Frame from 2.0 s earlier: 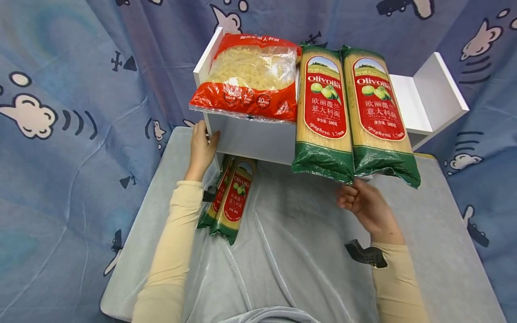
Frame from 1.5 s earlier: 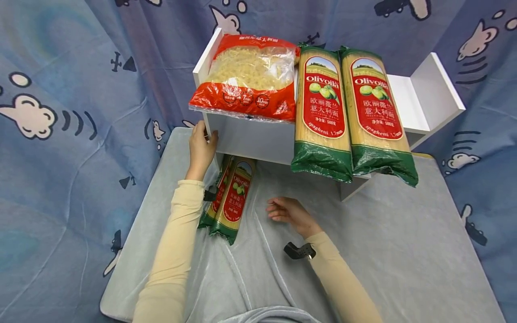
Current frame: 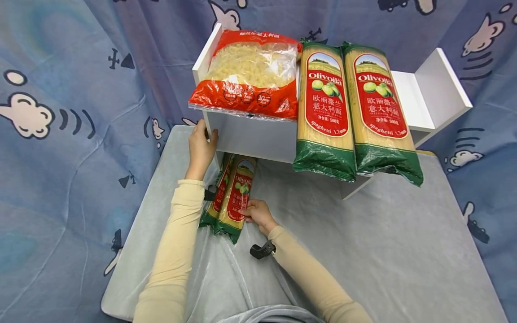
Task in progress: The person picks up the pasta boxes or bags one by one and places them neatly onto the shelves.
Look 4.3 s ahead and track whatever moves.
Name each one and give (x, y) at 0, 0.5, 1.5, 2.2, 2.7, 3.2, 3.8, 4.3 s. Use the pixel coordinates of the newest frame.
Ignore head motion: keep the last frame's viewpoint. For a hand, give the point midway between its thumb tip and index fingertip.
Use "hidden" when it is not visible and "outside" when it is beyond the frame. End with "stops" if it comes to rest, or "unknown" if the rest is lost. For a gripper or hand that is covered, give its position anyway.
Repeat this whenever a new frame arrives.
green spaghetti packet with red label: (238, 196) (240, 198) (243, 214) (255, 229) (273, 205) (275, 183) (273, 157) (272, 147)
right hand: (251, 210) (251, 211) (256, 232) (271, 255) (285, 228) (289, 202) (291, 173) (288, 166)

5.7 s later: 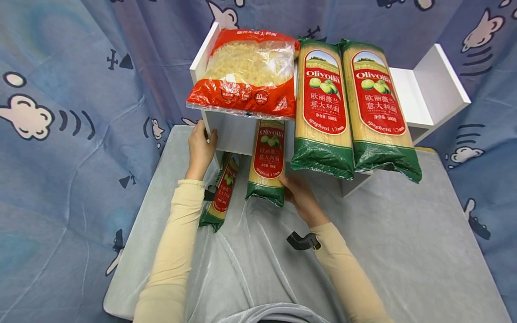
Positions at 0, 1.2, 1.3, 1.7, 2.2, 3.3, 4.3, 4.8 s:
green spaghetti packet with red label: (224, 191) (224, 191) (224, 191) (224, 191) (224, 191) (226, 191) (241, 192) (239, 193)
right hand: (286, 179) (252, 203) (251, 202) (246, 201) (239, 200) (238, 201) (258, 198) (254, 200)

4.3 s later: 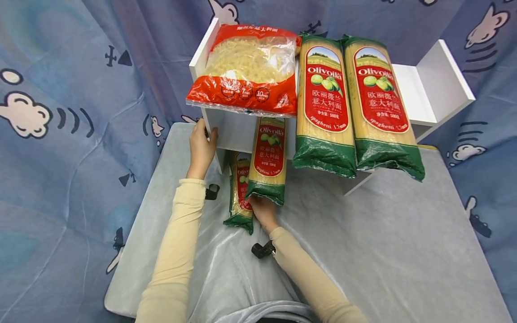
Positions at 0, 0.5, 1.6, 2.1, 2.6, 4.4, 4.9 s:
green spaghetti packet with red label: (242, 190) (240, 192) (241, 191) (241, 190) hidden (320, 240) (319, 211)

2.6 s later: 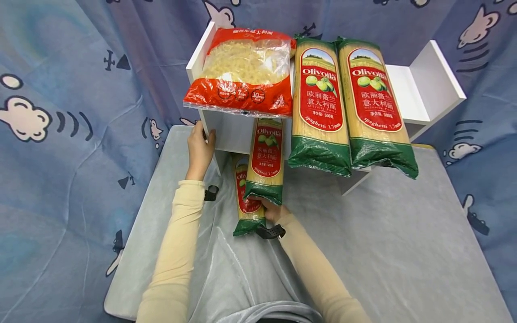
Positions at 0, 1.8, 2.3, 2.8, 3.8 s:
green spaghetti packet with red label: hidden (318, 239) (316, 211) (314, 185) hidden

